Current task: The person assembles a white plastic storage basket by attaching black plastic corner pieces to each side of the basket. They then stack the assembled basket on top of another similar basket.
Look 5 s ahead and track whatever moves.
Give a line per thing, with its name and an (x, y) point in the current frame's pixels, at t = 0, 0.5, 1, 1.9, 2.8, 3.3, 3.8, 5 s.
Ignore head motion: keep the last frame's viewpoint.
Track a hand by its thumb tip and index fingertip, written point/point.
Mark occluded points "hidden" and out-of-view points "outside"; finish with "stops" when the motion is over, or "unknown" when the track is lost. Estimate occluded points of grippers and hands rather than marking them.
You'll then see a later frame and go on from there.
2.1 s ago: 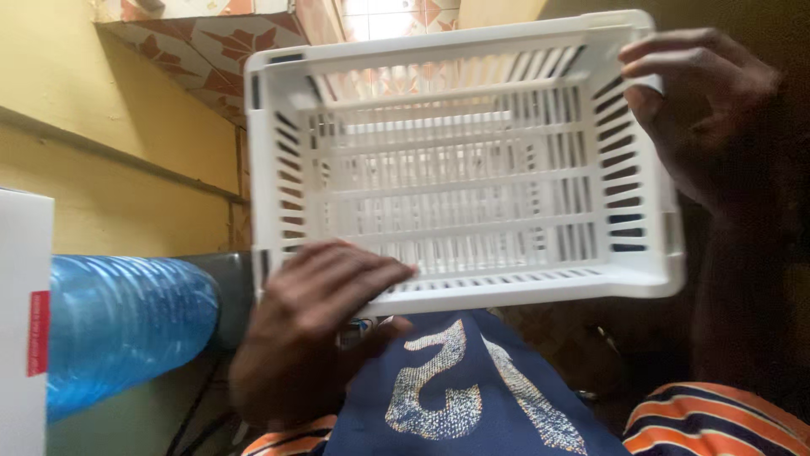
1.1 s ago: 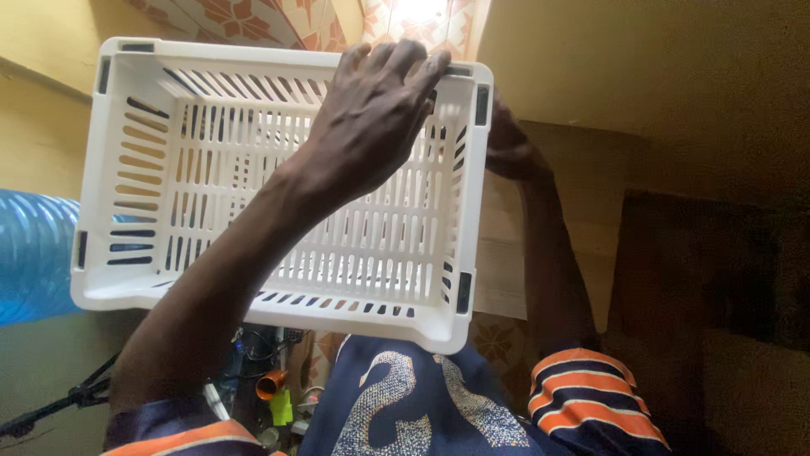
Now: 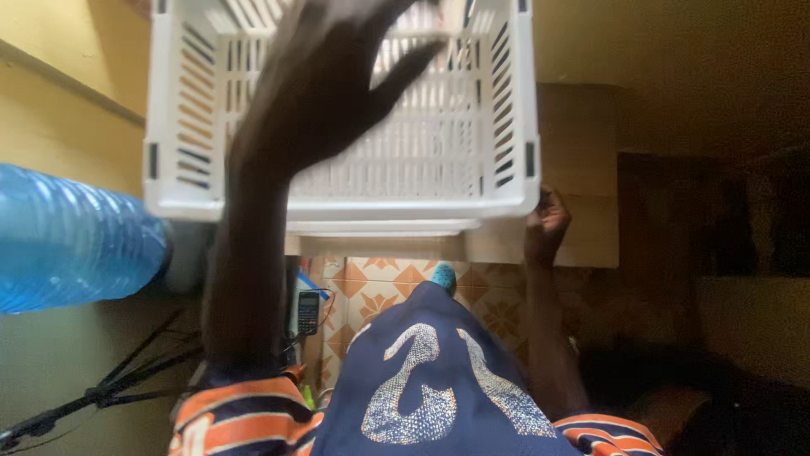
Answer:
white three-tier plastic basket rack with black corner posts: (354, 114) (354, 114) (354, 114) (352, 215) (354, 182) (326, 202) (252, 306) (355, 432)
left hand: (417, 100)/(420, 55) (370, 345)/(371, 341) (343, 398)/(345, 395) (292, 207)/(277, 200) (285, 175)/(287, 168) (358, 247)/(339, 241) (401, 263)/(374, 252) (363, 273)/(320, 228)
right hand: (530, 197)/(530, 194) (463, 304)/(461, 298) (485, 184)/(492, 168) (484, 221)/(503, 188) (490, 178)/(504, 162) (456, 224)/(472, 211) (399, 285)/(410, 234) (550, 236)/(486, 232)

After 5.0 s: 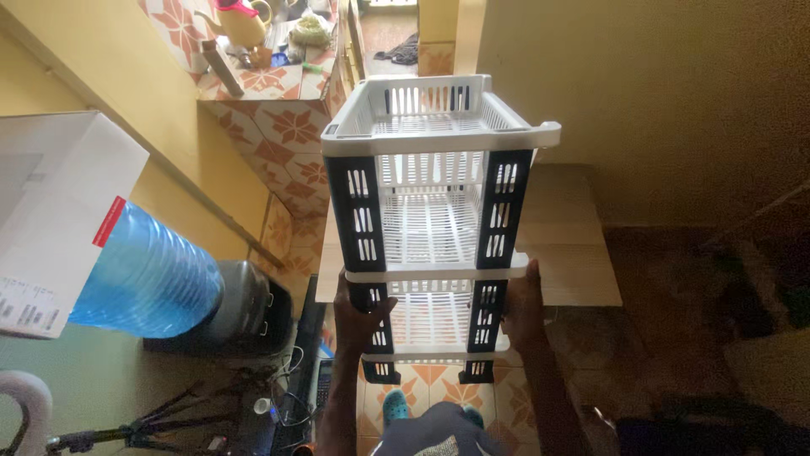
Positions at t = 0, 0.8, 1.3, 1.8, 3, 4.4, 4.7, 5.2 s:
white three-tier plastic basket rack with black corner posts: (433, 228) (435, 221) (412, 190) (406, 211) (426, 240) (402, 207) (385, 204) (399, 212)
left hand: (396, 299)/(365, 264) (396, 290)/(377, 262) (450, 294)/(411, 267) (457, 301)/(416, 267) (358, 275)/(339, 260) (360, 308)/(318, 294) (380, 319)/(334, 307) (429, 327)/(390, 305)
right hand: (536, 266)/(489, 273) (511, 258)/(515, 251) (398, 289)/(453, 251) (401, 262)/(462, 222) (503, 252)/(519, 240) (487, 223)/(503, 204) (452, 243)/(475, 219) (395, 304)/(444, 264)

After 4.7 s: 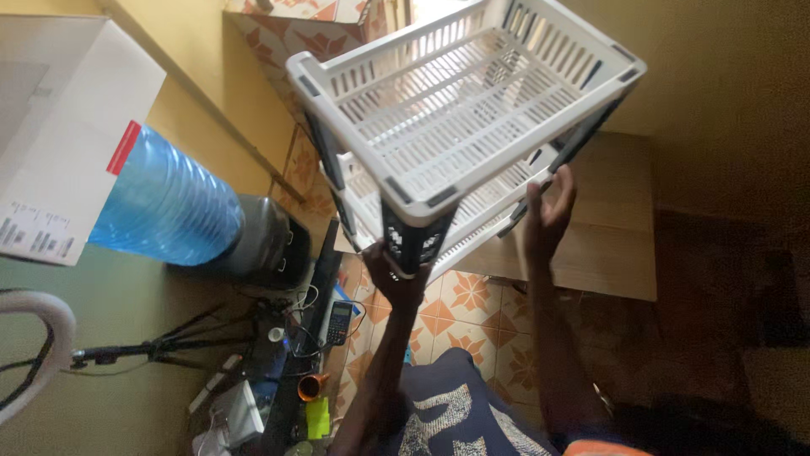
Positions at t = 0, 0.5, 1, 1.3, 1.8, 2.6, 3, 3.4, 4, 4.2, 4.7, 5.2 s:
white three-tier plastic basket rack with black corner posts: (456, 137) (473, 147) (504, 182) (520, 188) (523, 186) (494, 150) (452, 136) (463, 158) (469, 165) stops
left hand: (432, 260)/(385, 240) (482, 276)/(446, 247) (434, 224)/(404, 205) (456, 219)/(428, 216) (455, 196)/(440, 199) (485, 230)/(474, 225) (508, 231)/(500, 226) (474, 252)/(461, 220) (442, 239)/(425, 209) (441, 236)/(427, 212) (417, 218)/(415, 216) (420, 223)/(418, 207)
right hand: (526, 191)/(557, 168) (455, 248)/(514, 214) (544, 251)/(577, 228) (585, 244)/(609, 219) (604, 214)/(619, 193) (603, 184)/(622, 164) (490, 220)/(525, 186) (548, 212)/(556, 203) (534, 210)/(568, 197) (498, 239)/(505, 218) (509, 240)/(507, 228) (507, 237)/(504, 220)

